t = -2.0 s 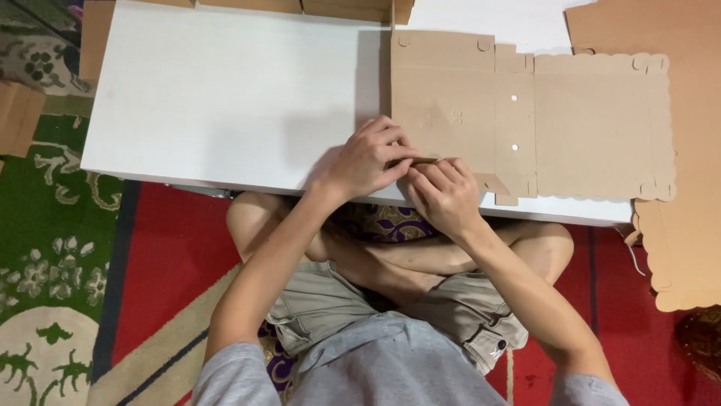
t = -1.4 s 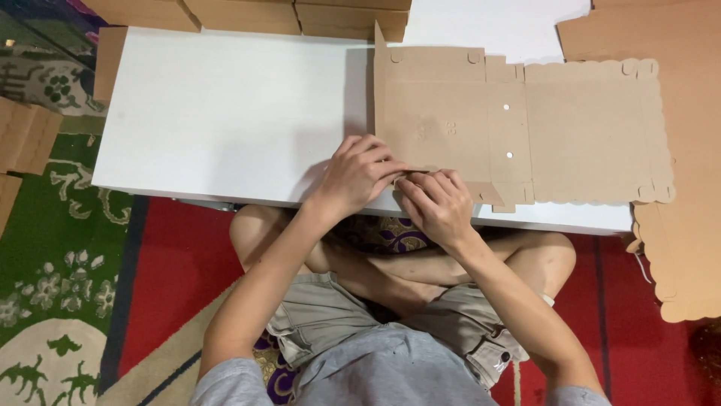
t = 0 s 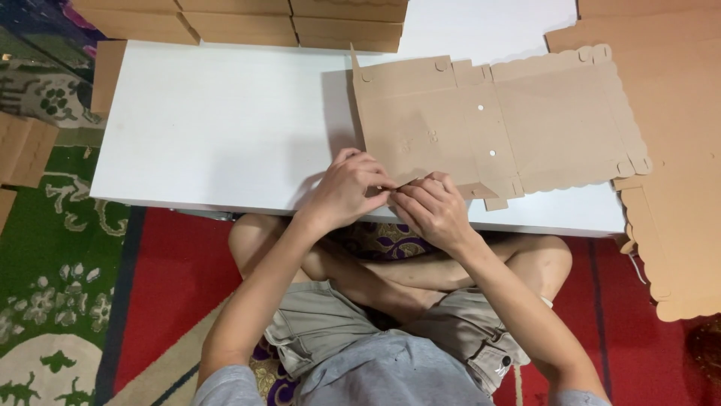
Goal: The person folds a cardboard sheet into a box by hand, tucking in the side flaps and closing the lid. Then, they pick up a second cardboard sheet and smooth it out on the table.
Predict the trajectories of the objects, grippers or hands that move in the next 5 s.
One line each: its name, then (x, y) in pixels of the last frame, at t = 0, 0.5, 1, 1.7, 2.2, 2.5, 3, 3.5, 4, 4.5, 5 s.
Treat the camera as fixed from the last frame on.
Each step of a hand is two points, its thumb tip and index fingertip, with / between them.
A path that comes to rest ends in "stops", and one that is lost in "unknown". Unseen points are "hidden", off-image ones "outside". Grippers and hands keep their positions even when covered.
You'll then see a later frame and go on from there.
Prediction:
brown cardboard box with scalloped lid: (493, 127) (493, 128) (491, 128) (488, 125) (486, 127) (481, 129) (478, 129) (480, 131) (476, 150) (483, 154) (487, 151)
left hand: (387, 192)/(393, 189) (387, 189)/(393, 187) (381, 195)/(391, 193) (383, 193)/(386, 193) (380, 216)/(388, 192) (380, 196)/(383, 193) (393, 194)/(392, 195) (355, 89)/(321, 64) (339, 98)/(354, 91) (358, 101)/(365, 99) (348, 104)/(360, 105)
right hand: (393, 199)/(395, 197) (393, 198)/(393, 196) (392, 198)/(395, 199) (388, 203)/(392, 197) (389, 195)/(394, 195) (391, 195)/(393, 188) (396, 198)/(400, 199) (395, 97)/(391, 89) (377, 90)/(363, 75) (370, 86)/(376, 95) (376, 84)/(385, 88)

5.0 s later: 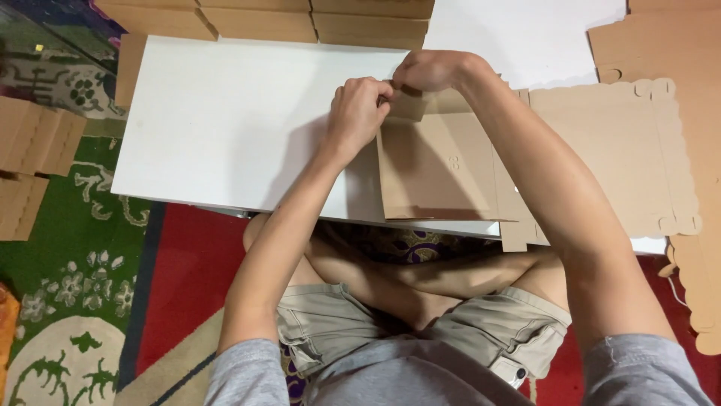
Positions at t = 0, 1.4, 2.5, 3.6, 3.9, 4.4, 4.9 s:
brown cardboard box with scalloped lid: (525, 159) (516, 162) (517, 161) (517, 161) (513, 160) (516, 163) (468, 143)
left hand: (376, 103)/(389, 104) (375, 107)/(380, 101) (377, 101)/(385, 99) (377, 100)/(385, 100) (377, 102)/(386, 101) (383, 106)/(391, 101) (341, 77)/(344, 74)
right hand: (408, 84)/(417, 88) (389, 98)/(418, 95) (403, 99)/(396, 90) (394, 101)/(403, 101) (404, 99)/(403, 91) (399, 107)/(404, 103) (480, 89)/(469, 90)

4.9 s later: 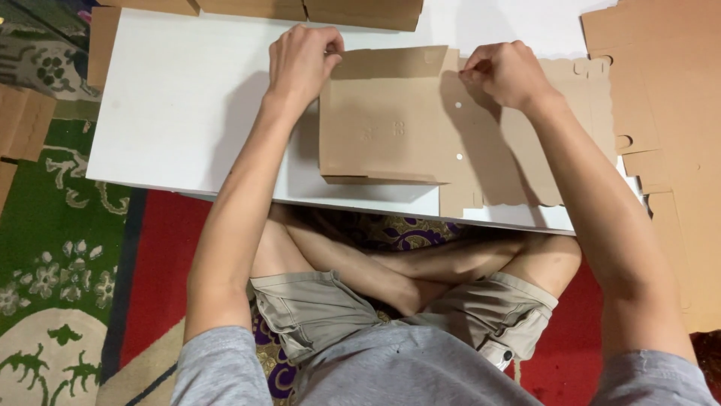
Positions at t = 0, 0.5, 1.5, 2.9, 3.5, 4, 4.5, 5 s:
brown cardboard box with scalloped lid: (464, 129) (452, 124) (449, 132) (436, 110) stops
left hand: (334, 57)/(337, 54) (425, 155)/(414, 138) (409, 168)/(413, 166) (415, 177)/(419, 175) (423, 176)/(423, 170) (419, 172)/(416, 170) stops
right hand: (477, 73)/(465, 74) (474, 201)/(479, 164) (437, 223)/(441, 192) (432, 158)/(427, 143) (434, 153)/(424, 151) (428, 154)/(421, 152) stops

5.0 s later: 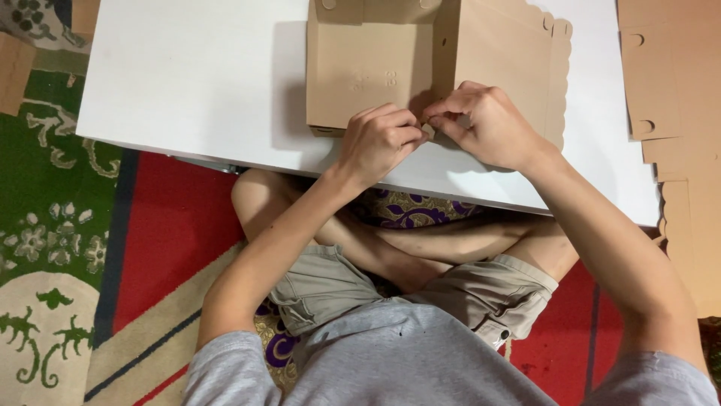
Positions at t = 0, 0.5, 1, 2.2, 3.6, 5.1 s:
brown cardboard box with scalloped lid: (443, 70) (441, 72) (440, 72) (458, 85) (464, 94) (454, 102)
left hand: (421, 138)/(420, 141) (417, 137)/(418, 141) (414, 139)/(415, 143) (429, 151)/(433, 149) outside (442, 18)/(459, 30)
right hand: (433, 122)/(425, 113) (433, 122)/(425, 115) (425, 150)/(424, 127) (441, 155)/(450, 153) (492, 19)/(503, 23) (470, 32)/(460, 28)

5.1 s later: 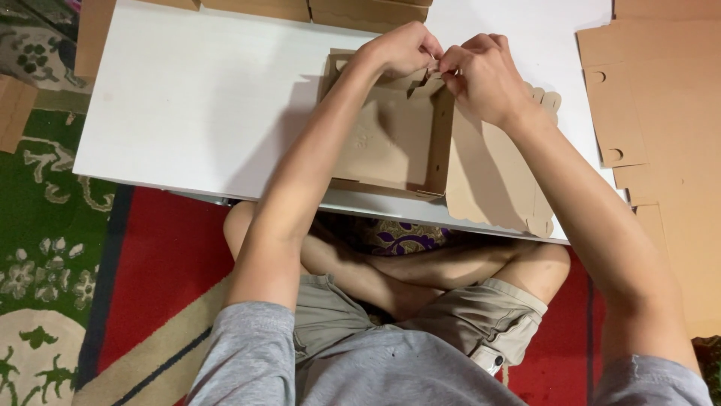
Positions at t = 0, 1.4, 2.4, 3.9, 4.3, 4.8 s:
brown cardboard box with scalloped lid: (442, 135) (447, 131) (454, 130) (456, 131) (456, 131) (457, 140)
left hand: (427, 62)/(443, 72) (418, 64)/(446, 60) (415, 63)/(420, 72) (347, 74)/(346, 62) (339, 69)/(344, 64) (419, 210)/(402, 174)
right hand: (453, 74)/(443, 71) (459, 69)/(450, 60) (443, 60)/(453, 65) (455, 63)/(460, 77) (441, 65)/(448, 72) (465, 91)/(467, 59)

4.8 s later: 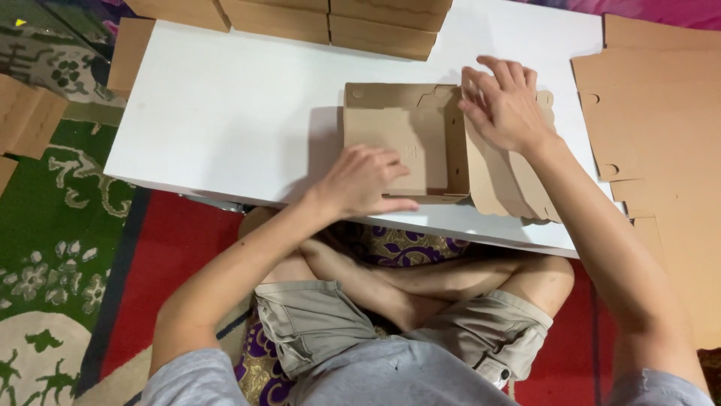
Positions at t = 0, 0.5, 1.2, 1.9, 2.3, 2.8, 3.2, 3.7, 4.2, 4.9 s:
brown cardboard box with scalloped lid: (456, 147) (413, 135) (385, 121) (360, 109) (347, 107) (342, 104) stops
left hand: (421, 209)/(406, 177) (342, 187)/(341, 182) (408, 177)/(409, 175) (436, 189)/(438, 188) (440, 167)/(437, 166) (435, 163)/(433, 174) (438, 168)/(440, 173) (436, 174)/(439, 177) (436, 170)/(441, 172) (434, 171)/(435, 174)
right hand: (464, 102)/(465, 74) (534, 163)/(529, 142) (486, 184)/(480, 175) (458, 196)/(461, 188) (466, 175)/(468, 159) (455, 163)/(448, 151) (452, 167)/(442, 156) (452, 168)/(443, 160) (453, 167)/(446, 159) (445, 169)/(440, 164)

